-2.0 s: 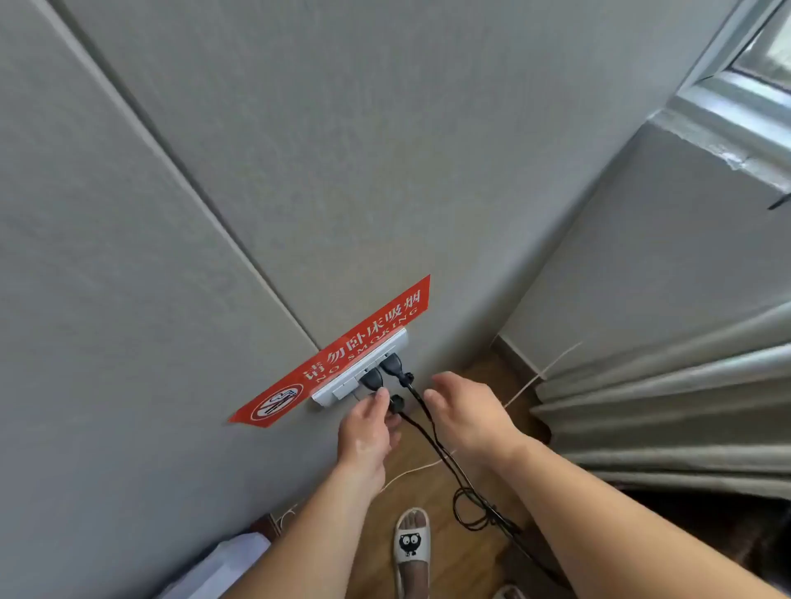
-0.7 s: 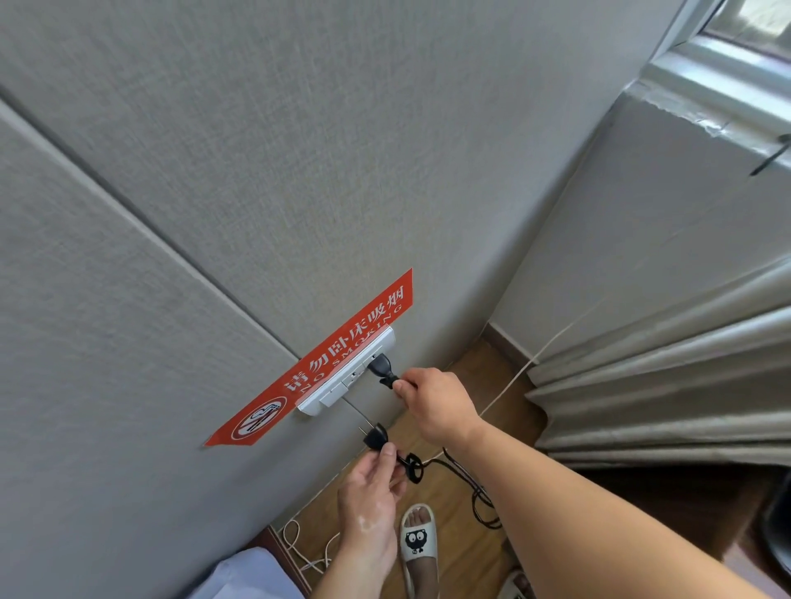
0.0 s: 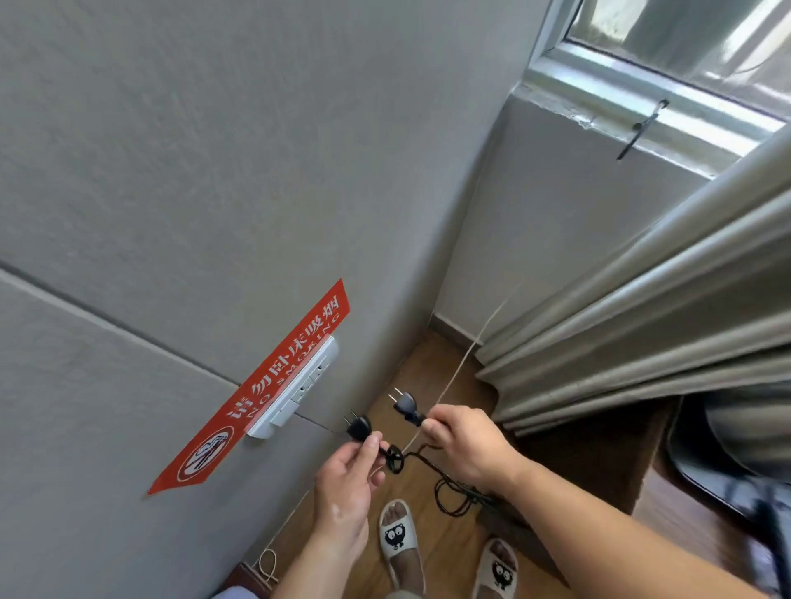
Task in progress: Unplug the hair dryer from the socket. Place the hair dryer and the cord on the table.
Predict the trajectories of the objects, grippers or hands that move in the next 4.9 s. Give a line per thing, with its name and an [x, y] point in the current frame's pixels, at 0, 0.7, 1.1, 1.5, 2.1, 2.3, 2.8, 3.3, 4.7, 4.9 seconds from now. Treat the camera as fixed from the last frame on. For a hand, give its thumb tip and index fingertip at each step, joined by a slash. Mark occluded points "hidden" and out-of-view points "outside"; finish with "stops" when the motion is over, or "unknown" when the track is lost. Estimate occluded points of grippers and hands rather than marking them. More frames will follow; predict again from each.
tangled black power cords with plugs: [447, 487] [585, 517] [727, 587] outside [778, 598] outside outside outside outside outside
left hand: [377, 440]/[386, 442] [645, 468]/[654, 472] outside outside outside outside outside outside outside outside
right hand: [424, 420]/[432, 440] [643, 484]/[623, 472] outside outside outside outside outside outside outside outside

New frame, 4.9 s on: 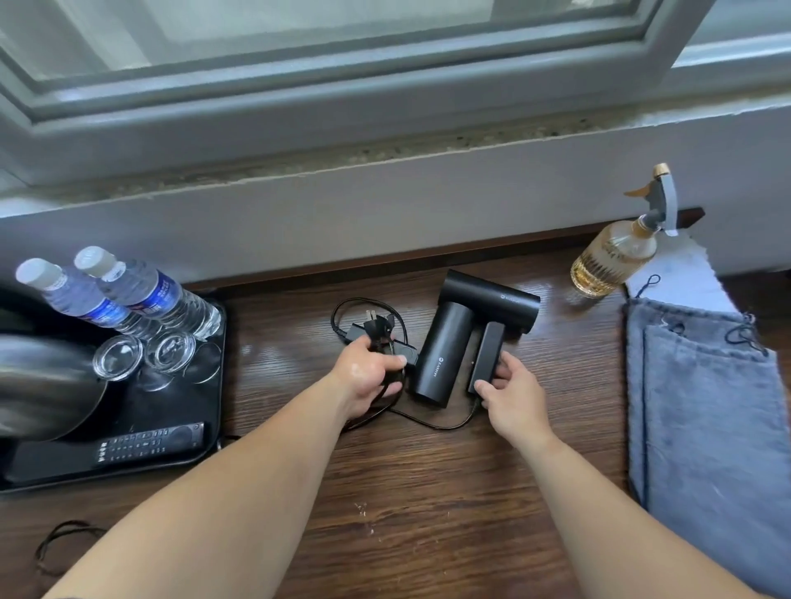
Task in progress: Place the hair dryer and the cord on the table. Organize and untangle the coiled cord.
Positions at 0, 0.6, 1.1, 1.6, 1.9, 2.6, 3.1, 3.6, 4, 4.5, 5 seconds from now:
tangled black power cords with plugs: [368, 414] [297, 457] [180, 539] [189, 533] [121, 580] [179, 548] [255, 521] [282, 497] [274, 496] outside outside
left hand: [404, 365]/[397, 342] [310, 436]/[301, 396] [54, 538]/[53, 504] [95, 574]/[101, 553] outside/[121, 581] outside [258, 496]/[251, 498] [288, 457]/[291, 452] [258, 460]/[262, 449] [140, 504]/[139, 500] outside
right hand: [473, 385]/[490, 351] [463, 425]/[490, 377] [379, 497]/[392, 441] [251, 496]/[282, 479] [204, 559]/[215, 537] [274, 459]/[275, 468] [284, 532]/[307, 482] [344, 500]/[353, 476] [372, 384]/[389, 375] [312, 450]/[312, 434] [250, 416]/[244, 396]

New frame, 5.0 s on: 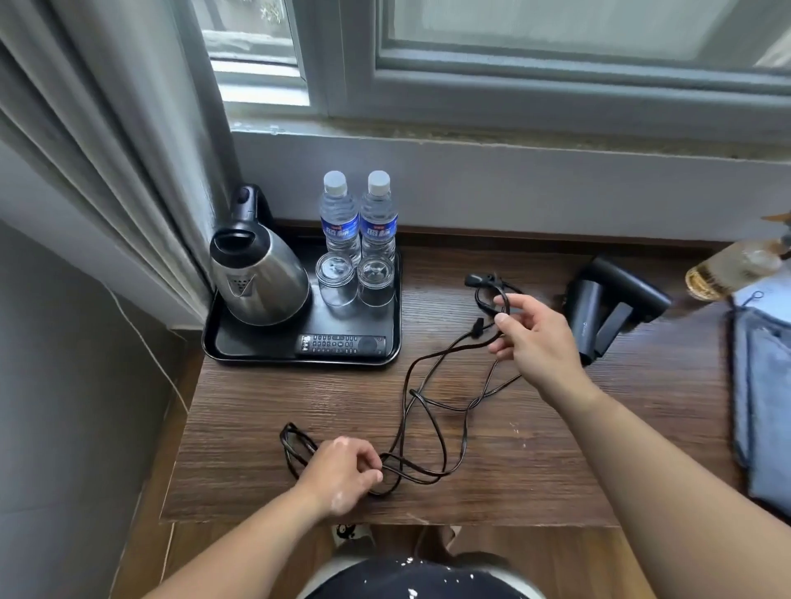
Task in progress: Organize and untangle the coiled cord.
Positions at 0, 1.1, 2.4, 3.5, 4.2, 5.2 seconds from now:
tangled black power cords with plugs: [414, 432] [379, 423] [394, 415] [421, 429] [326, 437] [334, 435]
left hand: [381, 473]/[379, 474] [374, 471]/[378, 450] [380, 468]/[396, 460] [420, 473]/[419, 454] [346, 341]/[355, 346] [280, 387]/[272, 384]
right hand: [501, 318]/[494, 303] [398, 496]/[391, 443] [417, 427]/[416, 440] [472, 411]/[467, 414] [390, 399]/[385, 392] [360, 459]/[359, 455]

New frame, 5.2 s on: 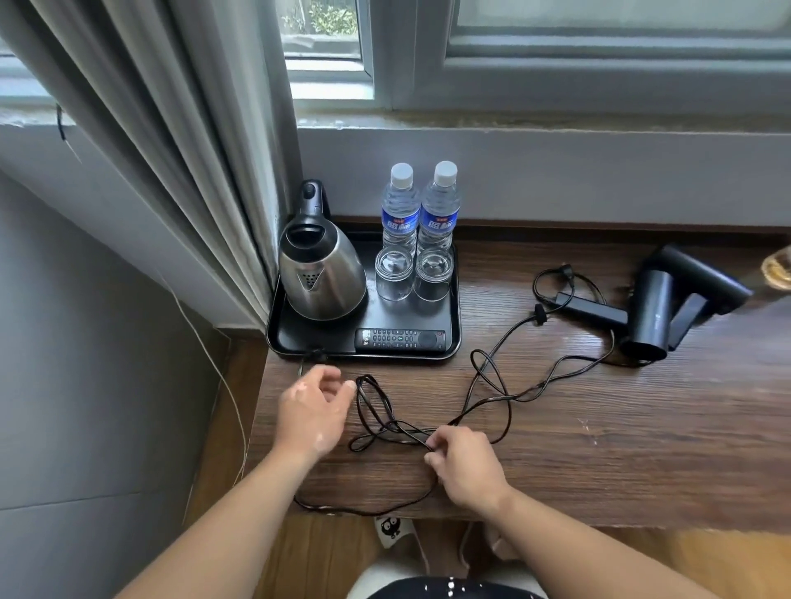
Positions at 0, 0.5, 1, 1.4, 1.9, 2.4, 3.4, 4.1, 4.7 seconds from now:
tangled black power cords with plugs: [408, 429] [435, 430] [442, 424] [446, 419] [439, 406] [435, 402] [447, 401] [443, 354] [471, 377]
left hand: [352, 380]/[343, 378] [401, 394]/[406, 383] [402, 377]/[427, 379] [447, 402]/[450, 395] [419, 366]/[421, 358] [438, 376]/[437, 364] [457, 399]/[461, 383] [466, 391]/[465, 377] [470, 341]/[472, 331]
right hand: [429, 454]/[427, 450] [460, 457]/[469, 460] [460, 425]/[460, 416] [464, 427]/[459, 411] [475, 430]/[463, 420] [455, 390]/[456, 398] [474, 399]/[477, 378] [471, 343]/[470, 355] [471, 383]/[469, 394]

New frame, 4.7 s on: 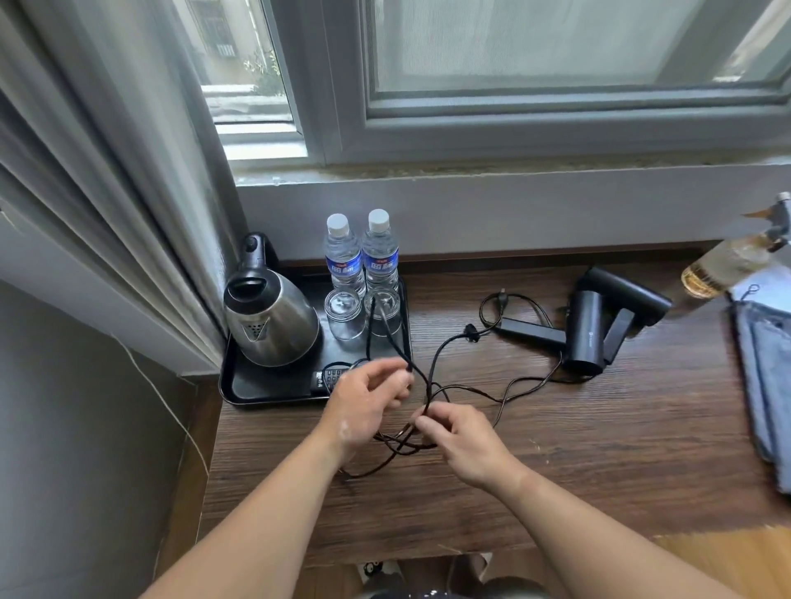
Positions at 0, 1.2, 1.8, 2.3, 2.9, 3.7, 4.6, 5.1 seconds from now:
tangled black power cords with plugs: [414, 414] [413, 387] [411, 409] [383, 422] [406, 423] [413, 421] [416, 438] [411, 448]
left hand: [409, 379]/[411, 369] [426, 396]/[428, 396] [321, 380]/[322, 381] [332, 436]/[338, 419] [299, 433]/[349, 448] [275, 436]/[334, 450] [381, 454]/[385, 445] [259, 438]/[273, 446]
right hand: [416, 419]/[414, 430] [428, 437]/[426, 438] [548, 448]/[535, 442] [407, 413]/[410, 405] [387, 442]/[390, 433] [366, 427]/[376, 438] [409, 448]/[412, 458] [430, 418]/[433, 430]

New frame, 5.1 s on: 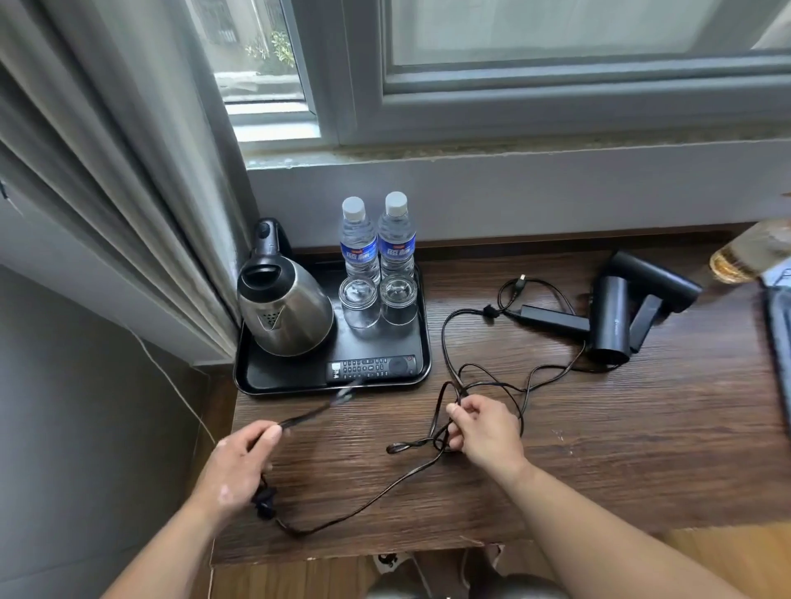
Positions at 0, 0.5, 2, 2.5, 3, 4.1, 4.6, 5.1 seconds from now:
tangled black power cords with plugs: [433, 438] [428, 439] [439, 388] [462, 386] [470, 363] stops
left hand: [278, 428]/[291, 437] [330, 448]/[310, 404] [450, 419]/[463, 421] [475, 355]/[475, 362] [474, 376]/[469, 395] [446, 397]/[449, 410] [459, 395]/[464, 399] [437, 399]/[444, 403]
right hand: [450, 408]/[454, 420] [451, 471]/[451, 486] [465, 358]/[447, 346] [483, 303]/[476, 302] [473, 369]/[453, 348] [491, 361]/[487, 358] [475, 382]/[456, 346] [535, 319]/[530, 324]

